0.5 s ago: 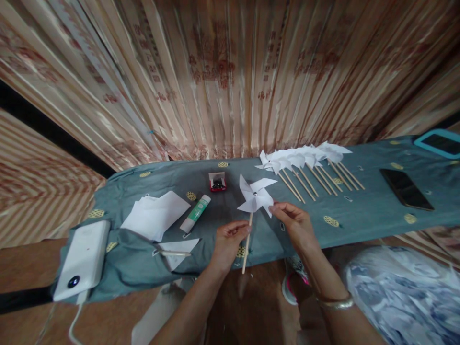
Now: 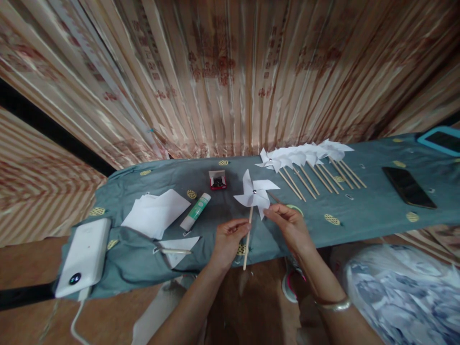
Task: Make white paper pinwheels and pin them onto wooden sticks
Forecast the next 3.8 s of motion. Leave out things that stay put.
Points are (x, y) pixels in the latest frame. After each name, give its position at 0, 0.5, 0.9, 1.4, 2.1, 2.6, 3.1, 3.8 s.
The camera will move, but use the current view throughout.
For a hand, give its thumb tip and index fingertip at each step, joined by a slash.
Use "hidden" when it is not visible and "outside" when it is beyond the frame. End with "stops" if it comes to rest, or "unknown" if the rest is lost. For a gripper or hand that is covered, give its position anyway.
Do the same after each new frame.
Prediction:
white paper pinwheel on a wooden stick: (254, 200) (255, 200) (257, 200) (253, 199) (245, 193) (261, 184) (270, 150) (265, 164)
left hand: (255, 224)/(252, 221) (256, 225)/(253, 222) (257, 225)/(253, 222) (254, 223)/(252, 220) (250, 218)/(247, 214) (248, 222)/(244, 213) (250, 229)/(245, 218) (255, 237)/(254, 228)
right hand: (264, 211)/(268, 217) (260, 213)/(267, 222) (255, 217)/(263, 224) (262, 212)/(263, 222) (244, 238)/(251, 245) (257, 226)/(261, 237) (277, 190)/(276, 193) (279, 188)/(279, 188)

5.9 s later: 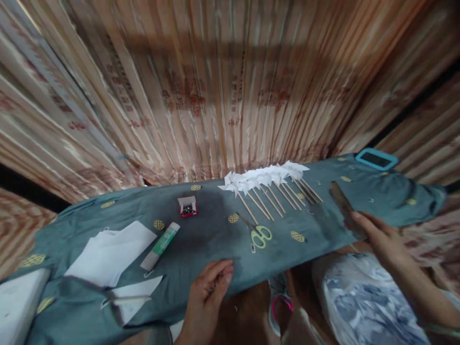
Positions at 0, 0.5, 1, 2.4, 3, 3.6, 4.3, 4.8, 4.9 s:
black smartphone: hidden (190, 273) (171, 285) (153, 304) (151, 306) (161, 297) (172, 288) (173, 282) (175, 279)
left hand: (232, 273)/(235, 263) (200, 260)/(211, 236) (183, 250)/(202, 245) (176, 256)/(199, 258) (175, 255)/(197, 249) (174, 255)/(197, 250) (178, 253)/(198, 247) (180, 250)/(200, 245) (181, 248)/(200, 244)

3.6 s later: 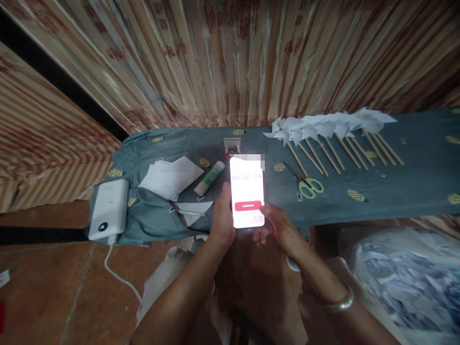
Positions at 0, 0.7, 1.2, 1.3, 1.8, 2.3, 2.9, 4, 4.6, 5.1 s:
black smartphone: (247, 192) (248, 192) (249, 191) (250, 190) (247, 184) (248, 183) (249, 184) (250, 184) stops
right hand: (258, 206)/(249, 213) (258, 207)/(255, 221) (259, 205)/(253, 217) (259, 204)/(252, 214) (256, 199)/(251, 213) (256, 198)/(254, 213) (256, 198)/(256, 213) stops

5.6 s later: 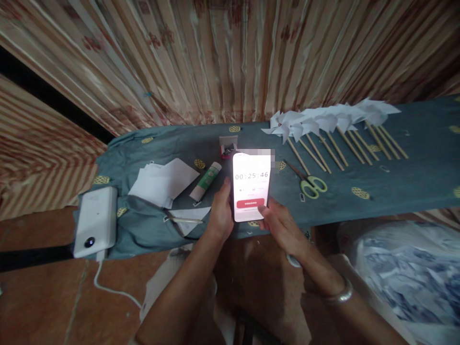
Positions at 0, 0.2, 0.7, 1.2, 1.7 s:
right hand: (259, 204)/(259, 218) (258, 206)/(258, 218) (257, 205)/(253, 215) (255, 207)/(247, 207) (256, 208)/(246, 201)

